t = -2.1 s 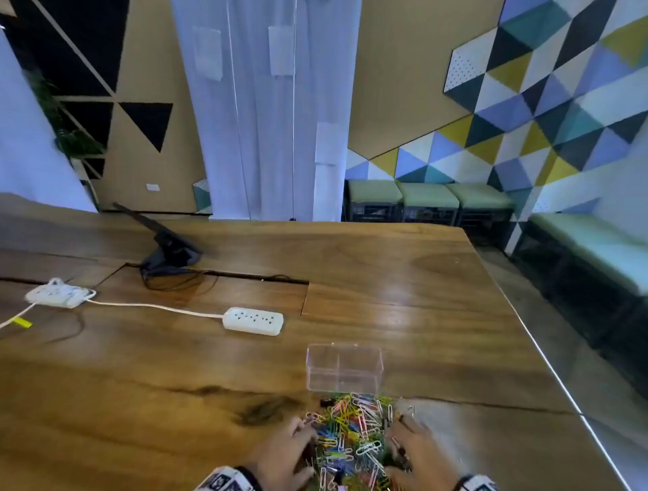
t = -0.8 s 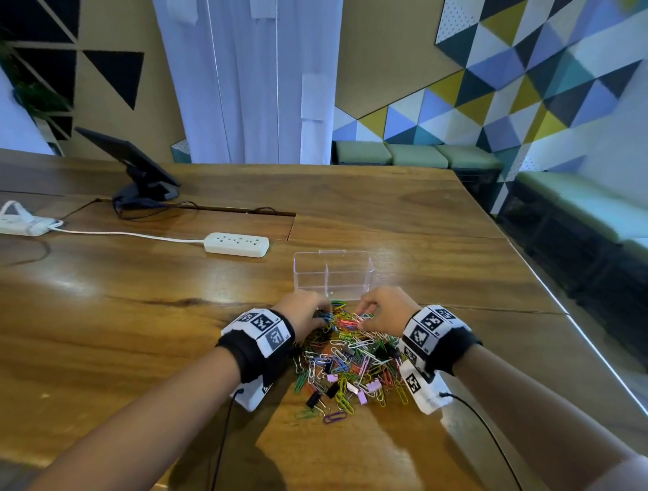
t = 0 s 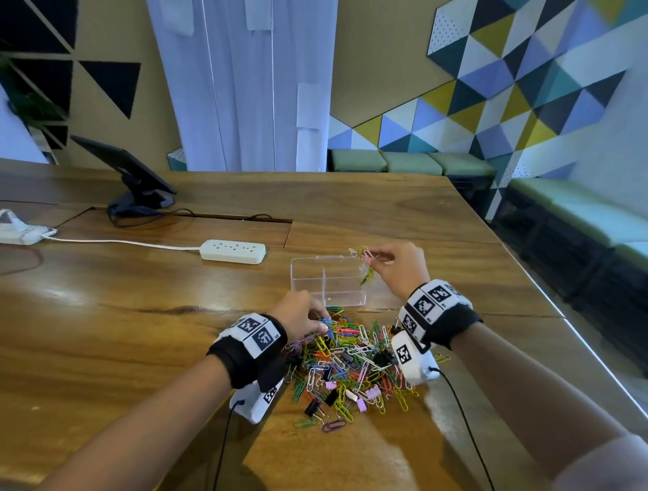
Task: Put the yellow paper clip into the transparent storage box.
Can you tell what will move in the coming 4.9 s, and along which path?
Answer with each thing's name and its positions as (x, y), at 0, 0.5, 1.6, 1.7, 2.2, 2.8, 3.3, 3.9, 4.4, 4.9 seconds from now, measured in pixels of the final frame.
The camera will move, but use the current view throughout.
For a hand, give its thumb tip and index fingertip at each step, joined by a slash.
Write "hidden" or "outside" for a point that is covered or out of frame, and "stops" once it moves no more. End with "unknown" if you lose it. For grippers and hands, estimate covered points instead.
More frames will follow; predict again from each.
transparent storage box: (329, 280) (328, 279) (371, 313) (371, 319) (380, 325) (380, 325) (379, 316) (379, 314) (366, 313) (366, 313)
pink and yellow paper clips: (367, 263) (352, 274) hidden hidden hidden hidden hidden hidden hidden hidden
blue and yellow paper clips: (327, 323) (326, 324) (336, 337) (341, 340) (367, 303) (400, 301) (392, 308) (378, 327) stops
white and yellow paper clips: hidden hidden hidden hidden hidden hidden hidden (406, 353) (414, 311) (410, 307)
black binder clip: hidden hidden hidden hidden hidden hidden hidden (398, 363) (402, 315) (397, 311)
left hand: (328, 327)/(329, 320) (328, 328)/(329, 321) (338, 342)/(336, 335) (342, 344)/(335, 339) (369, 301)/(369, 298) (401, 300)/(406, 290) (380, 302)/(394, 306) (384, 309)/(395, 306) (360, 377)/(371, 341) (359, 363)/(353, 352)
right hand: (367, 258)/(364, 250) (361, 268)/(345, 261) (407, 317)/(389, 318) (406, 324)/(388, 324) (414, 299)/(399, 294) (431, 357)/(416, 355) (403, 391)/(384, 343) (398, 370)/(390, 357) (401, 325)/(395, 316) (397, 323)/(391, 316)

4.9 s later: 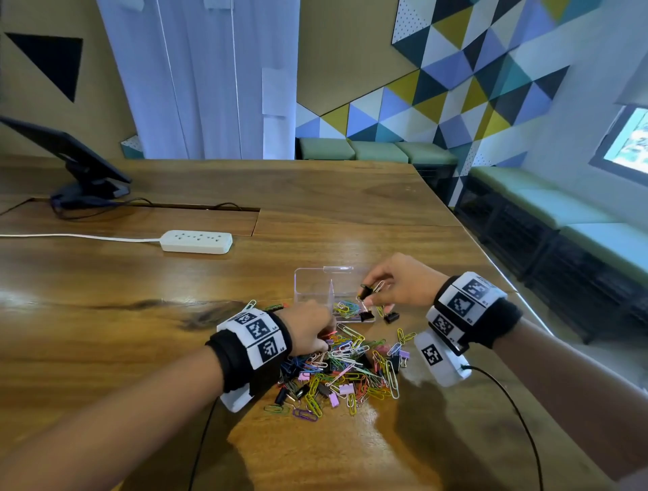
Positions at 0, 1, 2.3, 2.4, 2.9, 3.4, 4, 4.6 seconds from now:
white and yellow paper clips: (378, 288) (375, 327) (368, 291) (368, 292) (365, 292) (378, 283) (366, 275) hidden
black binder clip: (366, 293) (368, 336) (355, 294) (356, 295) (350, 296) hidden hidden hidden
red and mixed paper clips: (329, 333) (353, 251) hidden hidden hidden hidden hidden hidden
left hand: (330, 346)/(324, 336) (356, 262)/(360, 250) (353, 281)/(356, 282) (354, 286)/(357, 287) (354, 289)/(350, 289) (347, 318)/(342, 315) (323, 361)/(321, 325) (315, 342)/(320, 325)
right hand: (365, 304)/(360, 298) (364, 346)/(361, 338) (355, 306)/(365, 284) (354, 306)/(366, 284) (352, 307)/(357, 291) (368, 291)/(376, 284) (358, 274)/(358, 274) (354, 280)/(351, 280)

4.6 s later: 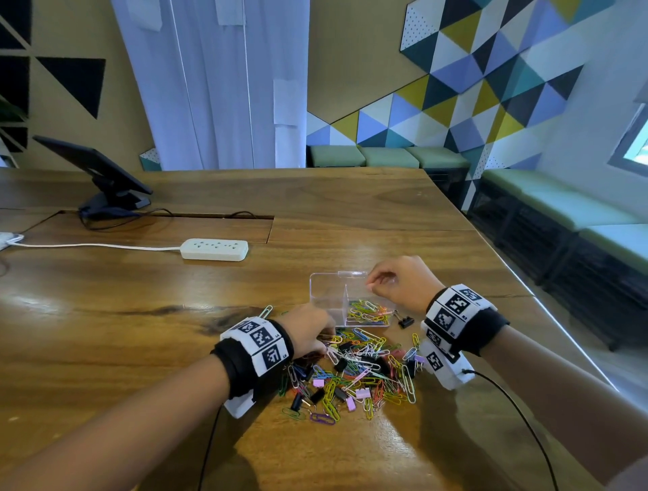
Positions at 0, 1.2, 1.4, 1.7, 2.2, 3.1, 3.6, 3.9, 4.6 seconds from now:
orange, pink and yellow paper clips: hidden (359, 270) (361, 268) (370, 271) (374, 280) hidden hidden hidden hidden
small bunch of pale paper clips: hidden hidden (386, 339) (386, 341) (391, 337) (385, 286) (365, 281) (366, 282) hidden
left hand: (332, 346)/(335, 330) (361, 279)/(361, 271) (364, 275)/(362, 267) (371, 281)/(369, 275) (368, 290)/(375, 274) (348, 299)/(350, 295) (350, 292)/(349, 287) (308, 289)/(308, 282) (299, 360)/(285, 317)
right hand: (368, 286)/(365, 286) (375, 356)/(366, 341) (378, 354)/(367, 340) (382, 354)/(370, 340) (375, 347)/(370, 334) (385, 298)/(384, 288) (364, 284)/(360, 278) (365, 291)/(362, 284) (356, 290)/(346, 286)

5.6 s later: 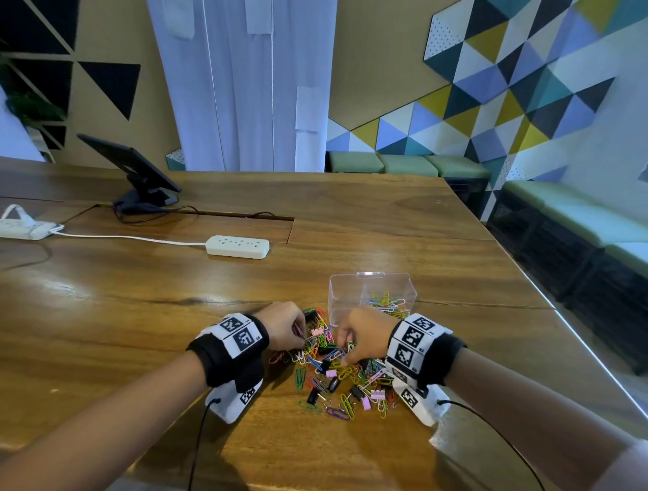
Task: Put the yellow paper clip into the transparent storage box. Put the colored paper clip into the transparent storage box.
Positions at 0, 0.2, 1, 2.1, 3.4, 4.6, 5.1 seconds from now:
transparent storage box: (372, 298) (372, 298) (372, 298) (372, 298) (372, 298) (372, 298) (357, 297)
small bunch of colored paper clips: (349, 347) (354, 342) (369, 315) hidden hidden hidden hidden
small bunch of colored paper clips: hidden hidden (313, 338) (347, 300) (384, 294) hidden hidden
left hand: (307, 340)/(306, 335) (320, 358)/(311, 330) (316, 344)/(312, 335) (349, 306)/(343, 297) (384, 291)/(389, 287) (354, 322)/(350, 325) (379, 287)/(382, 288)
right hand: (340, 362)/(339, 345) (344, 359)/(344, 349) (367, 317)/(364, 312) (403, 291)/(388, 290) (393, 307)/(393, 303) (399, 297)/(396, 297) (397, 303)/(385, 272)

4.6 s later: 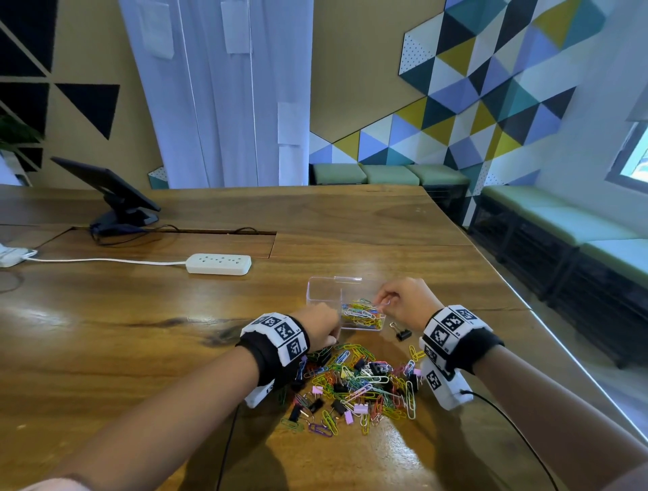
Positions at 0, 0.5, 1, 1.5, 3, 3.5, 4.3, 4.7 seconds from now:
yellow and orange paper clips: (415, 353) (415, 353) (415, 353) (420, 354) (395, 361) (392, 362) (378, 301) (356, 304)
left hand: (335, 334)/(332, 337) (358, 298)/(362, 298) (365, 355)/(369, 332) (347, 398)/(352, 338) (344, 348)/(354, 351) (354, 363)/(353, 350) (344, 361)/(355, 360) (342, 355)/(354, 358)
right hand: (379, 307)/(375, 307) (376, 313)/(363, 282) (431, 348)/(402, 340) (422, 354)/(402, 345) (396, 388)/(382, 363) (399, 375)/(387, 369) (376, 309)/(375, 299) (356, 300)/(351, 297)

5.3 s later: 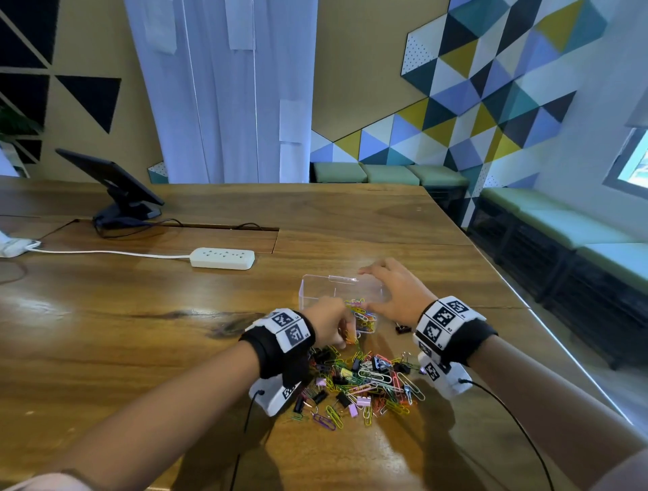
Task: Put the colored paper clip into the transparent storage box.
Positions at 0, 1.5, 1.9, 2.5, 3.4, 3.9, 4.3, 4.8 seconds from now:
yellow, green and white paper clips: hidden hidden hidden hidden hidden (378, 368) (383, 359) (383, 331)
clump of paper clips with binder clip: hidden hidden hidden hidden hidden (355, 368) (356, 363) (355, 353)
left hand: (346, 344)/(352, 336) (353, 294)/(369, 294) (353, 368)/(355, 346) (360, 381)/(352, 355) (367, 400)/(361, 344) (358, 386)/(357, 363) (356, 371)/(353, 361) (352, 355)/(357, 346)
right hand: (363, 302)/(358, 270) (377, 309)/(371, 271) (391, 346)/(386, 329) (371, 370)/(364, 360) (375, 403)/(362, 346) (378, 383)/(376, 361) (380, 370)/(402, 362) (380, 343)/(389, 333)

